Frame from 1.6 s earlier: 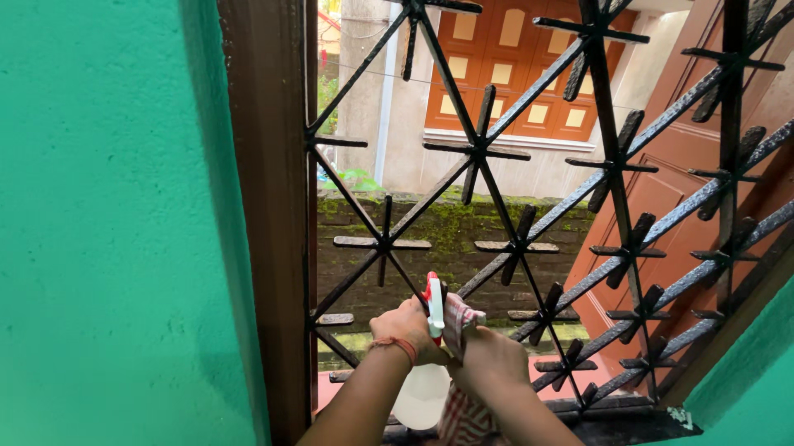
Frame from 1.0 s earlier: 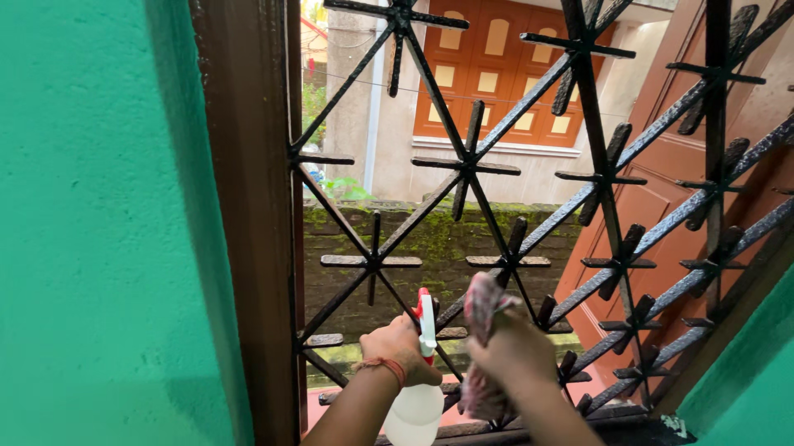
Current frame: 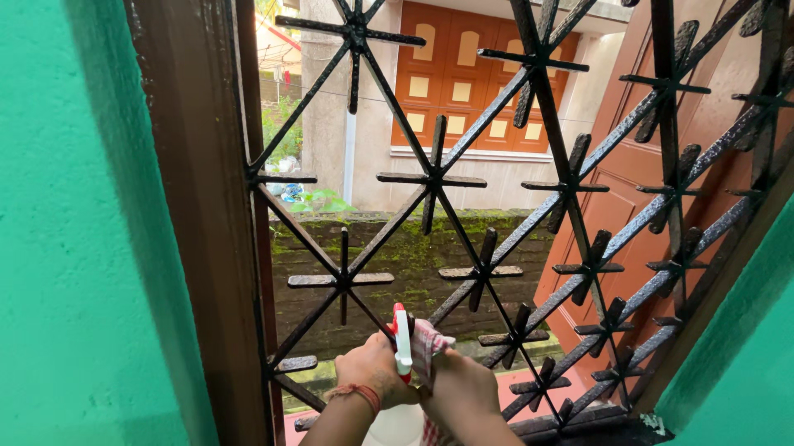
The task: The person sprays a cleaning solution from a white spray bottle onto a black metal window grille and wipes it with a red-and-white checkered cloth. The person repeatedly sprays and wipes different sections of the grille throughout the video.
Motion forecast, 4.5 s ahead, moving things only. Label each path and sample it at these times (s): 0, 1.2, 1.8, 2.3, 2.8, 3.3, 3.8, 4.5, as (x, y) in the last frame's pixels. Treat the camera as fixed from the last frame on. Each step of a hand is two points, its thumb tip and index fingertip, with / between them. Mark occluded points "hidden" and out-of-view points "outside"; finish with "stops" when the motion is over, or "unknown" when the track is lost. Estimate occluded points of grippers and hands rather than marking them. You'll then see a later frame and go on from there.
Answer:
red-and-white checkered cloth: (433, 378) (452, 386) (439, 396) (476, 364) (443, 378) (470, 357) (449, 389) (472, 376)
right hand: (422, 392)/(439, 376) (445, 387)/(462, 364) (431, 404)/(448, 377) (464, 354)/(489, 352) (438, 393)/(456, 372) (456, 350)/(477, 341) (436, 387)/(454, 367) (456, 368)/(467, 340)

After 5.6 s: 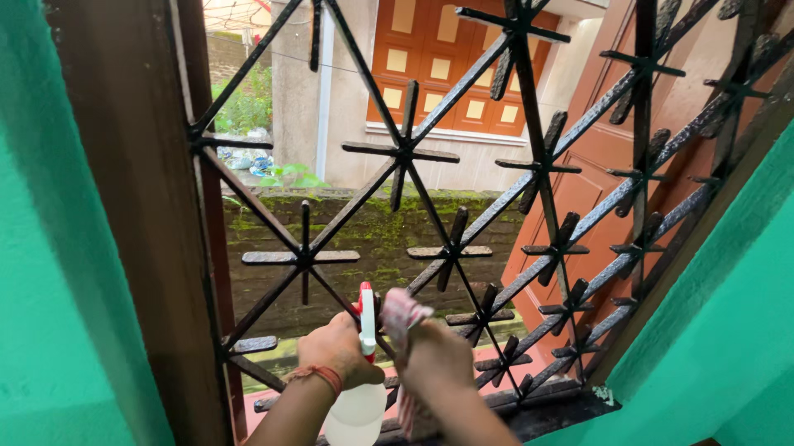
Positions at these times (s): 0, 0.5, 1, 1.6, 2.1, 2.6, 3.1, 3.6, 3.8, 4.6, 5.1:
white spray bottle with red nozzle: (359, 382) (353, 384) (352, 386) (358, 391) (357, 387) (360, 384) (357, 378) (358, 405) (359, 394) (362, 386) (357, 392)
red-and-white checkered cloth: (409, 359) (446, 326) (428, 359) (428, 376) (402, 386) (415, 398) (426, 374) (418, 401) (426, 393) (414, 400) (416, 398)
left hand: (382, 382)/(347, 333) (375, 381)/(345, 333) (374, 386)/(343, 334) (380, 387)/(360, 342) (382, 382)/(357, 339) (384, 376)/(355, 339) (379, 373)/(356, 326) (382, 399)/(344, 357) (383, 390)/(355, 339) (385, 381)/(355, 347) (379, 385)/(356, 343)
right hand: (399, 363)/(414, 352) (431, 326)/(451, 312) (417, 346)/(432, 320) (423, 365)/(430, 340) (391, 378)/(404, 357) (398, 400)/(404, 381) (401, 361)/(410, 339) (413, 408)/(418, 388) (406, 376)/(413, 358) (403, 391)/(412, 366) (400, 383)/(404, 355)

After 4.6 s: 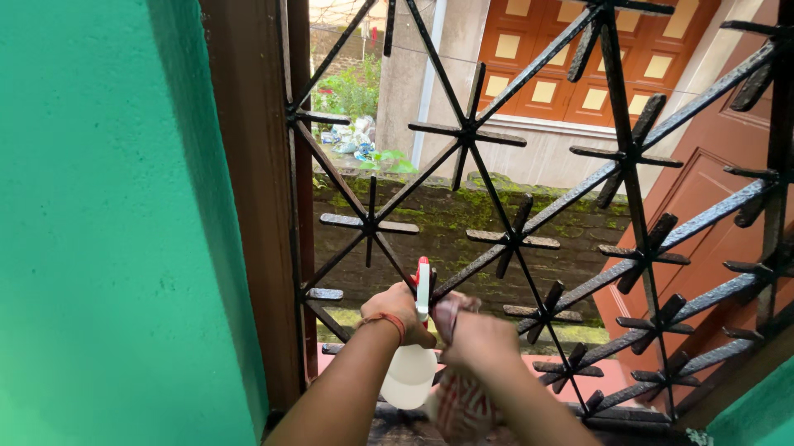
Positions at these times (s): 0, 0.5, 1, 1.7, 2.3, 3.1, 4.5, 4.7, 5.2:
red-and-white checkered cloth: (460, 372) (463, 370) (461, 352) (459, 354) (460, 363) (467, 350) (456, 371) (485, 352) (473, 326)
right hand: (450, 360)/(463, 341) (448, 352)/(457, 329) (453, 351)/(458, 328) (448, 345)/(458, 328) (447, 370)/(461, 349) (452, 342)/(462, 321) (439, 385)/(447, 376) (462, 334)/(494, 331) (459, 311)/(476, 304)

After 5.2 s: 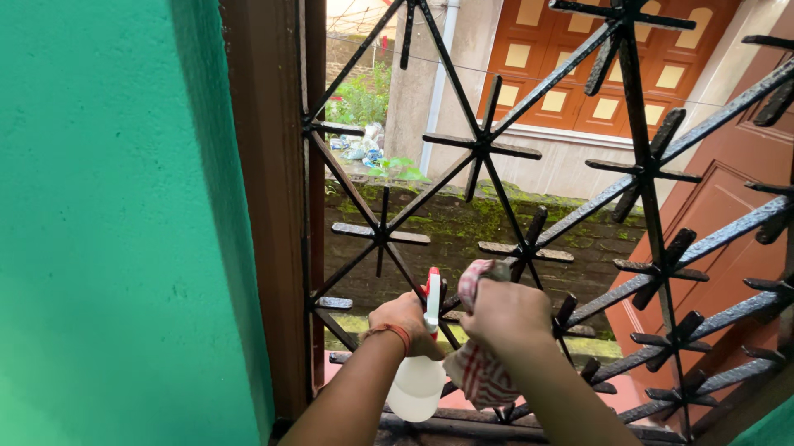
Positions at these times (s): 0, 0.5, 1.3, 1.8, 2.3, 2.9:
red-and-white checkered cloth: (484, 341) (513, 364) (531, 322) (505, 325) (497, 322) (493, 320)
right hand: (469, 325)/(487, 318) (497, 350)/(510, 330) (494, 299)/(530, 291) (484, 303)/(519, 308) (481, 298)/(514, 296) (473, 292)/(498, 294)

